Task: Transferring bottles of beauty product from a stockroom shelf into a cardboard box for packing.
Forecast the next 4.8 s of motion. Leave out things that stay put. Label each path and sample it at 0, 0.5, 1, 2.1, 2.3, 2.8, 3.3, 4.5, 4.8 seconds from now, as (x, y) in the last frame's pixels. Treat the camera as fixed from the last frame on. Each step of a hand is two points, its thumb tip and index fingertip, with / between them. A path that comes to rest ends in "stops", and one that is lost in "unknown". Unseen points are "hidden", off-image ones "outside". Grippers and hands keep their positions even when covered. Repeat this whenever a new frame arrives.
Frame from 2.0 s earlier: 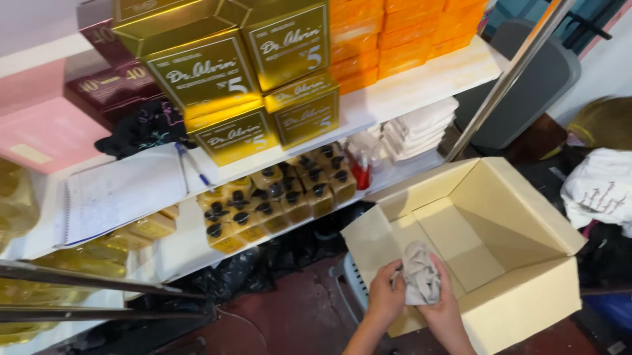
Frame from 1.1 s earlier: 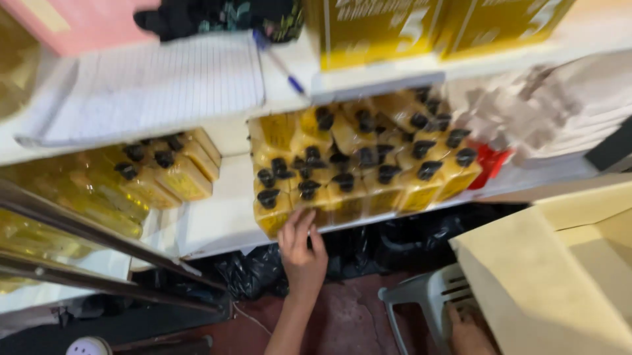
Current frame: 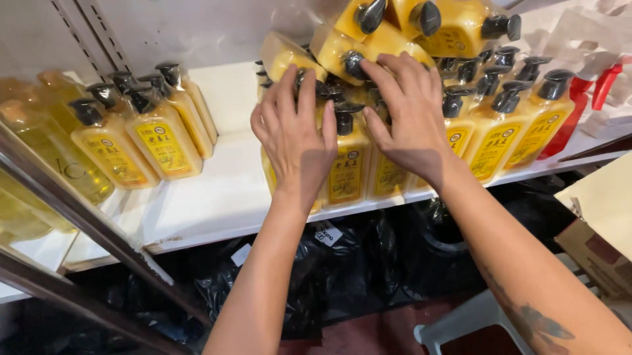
yellow pump bottle: (413, 14) (400, 10) outside (430, 99) (447, 102) outside outside outside hidden
yellow pump bottle: (462, 28) (462, 28) (462, 28) (440, 29) outside outside outside outside outside
left hand: (331, 110)/(312, 75) (381, 51)/(371, 4) (391, 55)/(389, 7) (384, 101)/(382, 68) (397, 102)/(395, 69) outside outside outside outside
right hand: (368, 111)/(368, 62) (402, 37)/outside (402, 5)/outside (456, 49)/(481, 2) (492, 32)/outside outside unknown

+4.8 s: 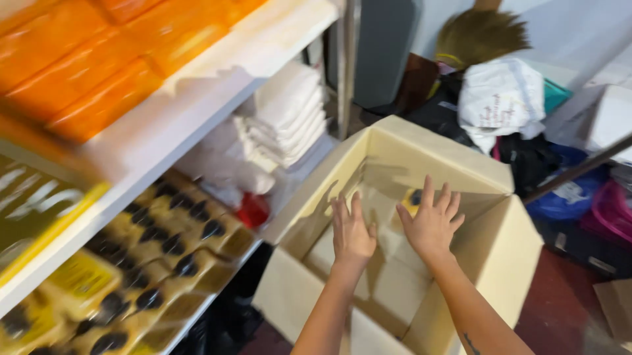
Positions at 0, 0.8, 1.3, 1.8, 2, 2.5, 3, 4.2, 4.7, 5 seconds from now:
yellow pump bottle: (25, 320) (25, 320) (25, 320) (61, 314) (61, 310) (46, 345) (70, 329) outside (300, 316) (388, 217)
yellow pump bottle: (84, 284) (84, 284) (84, 284) (84, 284) (84, 284) (84, 284) (84, 284) (102, 329) (442, 210) (436, 175)
left hand: (372, 227)/(352, 194) outside (90, 343)/(44, 347) (88, 330)/(43, 331) (89, 329)/(50, 323) (101, 319)/(31, 332) (76, 332)/outside outside (320, 317)/(268, 294) (396, 225)/(362, 211)
right hand: (398, 208)/(431, 177) (113, 348)/(83, 324) (94, 314)/(54, 315) (90, 307)/(49, 319) (93, 303)/(63, 312) (72, 326)/(73, 324) (144, 319)/(127, 297) outside/(134, 348) (453, 250)/(491, 206) (444, 175)/(465, 161)

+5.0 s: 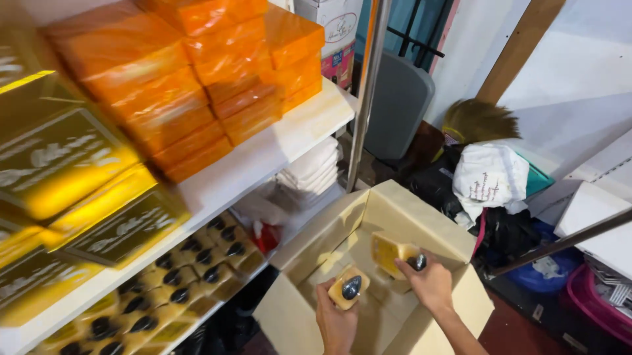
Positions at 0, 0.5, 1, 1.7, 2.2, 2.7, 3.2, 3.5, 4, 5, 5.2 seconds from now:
yellow pump bottle: (400, 240) (396, 254) (392, 270) (352, 298) (356, 275) (337, 254) (326, 265) (326, 265) (326, 265) hidden hidden
yellow pump bottle: (413, 264) (413, 264) (413, 264) (413, 264) (408, 265) (370, 274) (358, 277) (334, 284) (321, 287) hidden hidden
yellow pump bottle: (348, 288) (352, 239) (360, 228) stops
yellow pump bottle: (395, 256) (385, 235) (374, 231) stops
left hand: (356, 293)/(334, 278) (358, 247)/(341, 245) (365, 235)/(351, 231) (344, 265)/(332, 246) (357, 266)/(352, 255) (340, 249)/(331, 229) (323, 304)/(294, 287) (313, 311)/(283, 293) (308, 296)/(280, 271) outside outside
right hand: (397, 260)/(417, 251) (379, 226)/(401, 227) (392, 258)/(402, 233) (360, 281)/(359, 265) (415, 249)/(403, 236) (377, 270)/(373, 265) (356, 279)/(362, 272) (336, 291)/(339, 273) (345, 280)/(352, 256) outside/(144, 343) outside/(129, 340)

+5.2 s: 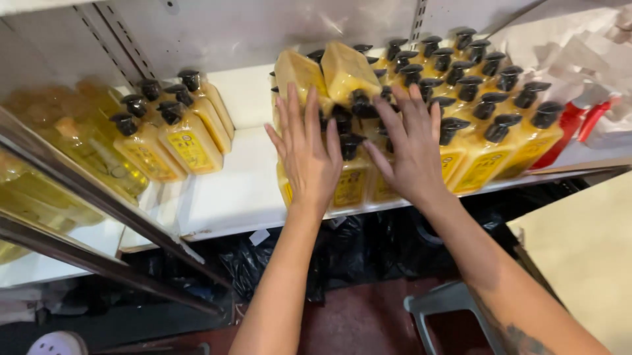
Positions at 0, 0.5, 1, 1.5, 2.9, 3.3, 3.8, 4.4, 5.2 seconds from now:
yellow pump bottle: (350, 76) (359, 81) (364, 69) (371, 82) (250, 120) (289, 141) (479, 135) outside outside
yellow pump bottle: (299, 79) (299, 79) (299, 79) (299, 79) (271, 60) (344, 64) (590, 90) hidden outside
left hand: (330, 121)/(310, 87) (353, 107)/(337, 72) (358, 97)/(338, 58) (374, 108)/(328, 50) (264, 139)/(226, 115) (306, 153)/(265, 140) (462, 143)/(457, 120) outside unknown
right hand: (365, 142)/(378, 94) (365, 112)/(364, 69) (377, 91)/(375, 65) (398, 123)/(384, 102) (290, 96)/(275, 56) (355, 120)/(372, 89) (566, 182)/outside unknown

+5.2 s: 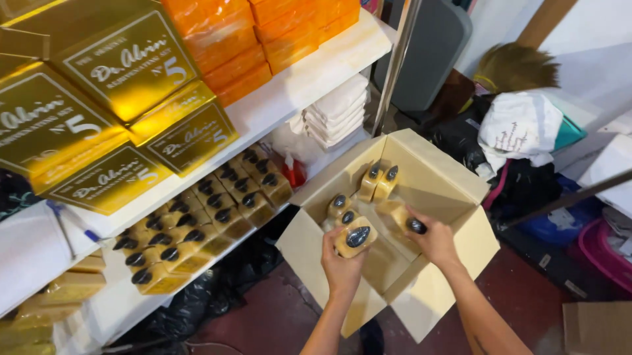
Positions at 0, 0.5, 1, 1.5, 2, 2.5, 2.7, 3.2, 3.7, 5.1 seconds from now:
yellow pump bottle: (354, 239) (367, 215) (369, 219) (395, 209) (379, 234) (379, 228) (375, 235) (375, 235) (375, 235) hidden
yellow pump bottle: (400, 217) (378, 191) (360, 187) (360, 187) (360, 187) (360, 187) (360, 187) (360, 187) (360, 187) hidden
left hand: (371, 245)/(345, 231) (378, 215)/(359, 215) (377, 222)/(359, 221) (397, 220)/(380, 204) (380, 240)/(358, 219) (374, 234)/(366, 212) (371, 240)/(358, 211) (266, 295)/(263, 261) (162, 314)/(133, 309) (154, 294)/(135, 285)
right hand: (406, 235)/(409, 205) (384, 198)/(373, 178) (380, 204)/(374, 176) (401, 216)/(395, 194) (385, 239)/(378, 222) (386, 242)/(375, 209) (378, 244)/(374, 209) (304, 278)/(305, 249) (203, 304)/(191, 283) (163, 274)/(158, 260)

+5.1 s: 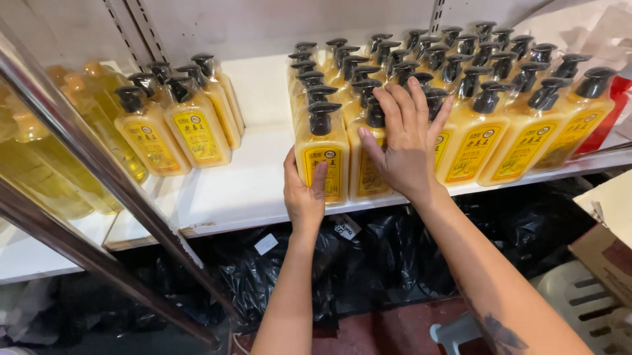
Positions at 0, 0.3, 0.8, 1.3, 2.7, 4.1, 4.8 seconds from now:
yellow pump bottle: (322, 158) (322, 158) (322, 158) (322, 158) (322, 156) (330, 153) (332, 150)
pair of yellow pump bottles: (385, 158) (385, 158) (385, 158) (385, 158) (401, 153) (384, 171) (380, 171)
left hand: (324, 161)/(298, 143) (329, 150)/(272, 125) (378, 132)/(342, 85) (381, 133)/(339, 75) (391, 158)/(358, 122) (339, 155)/(304, 111) (352, 154)/(329, 116)
right hand: (360, 129)/(378, 92) (364, 126)/(382, 84) (375, 139)/(389, 83) (379, 149)/(383, 85) (419, 147)/(451, 103) (379, 175)/(379, 126) (370, 189)/(372, 137)

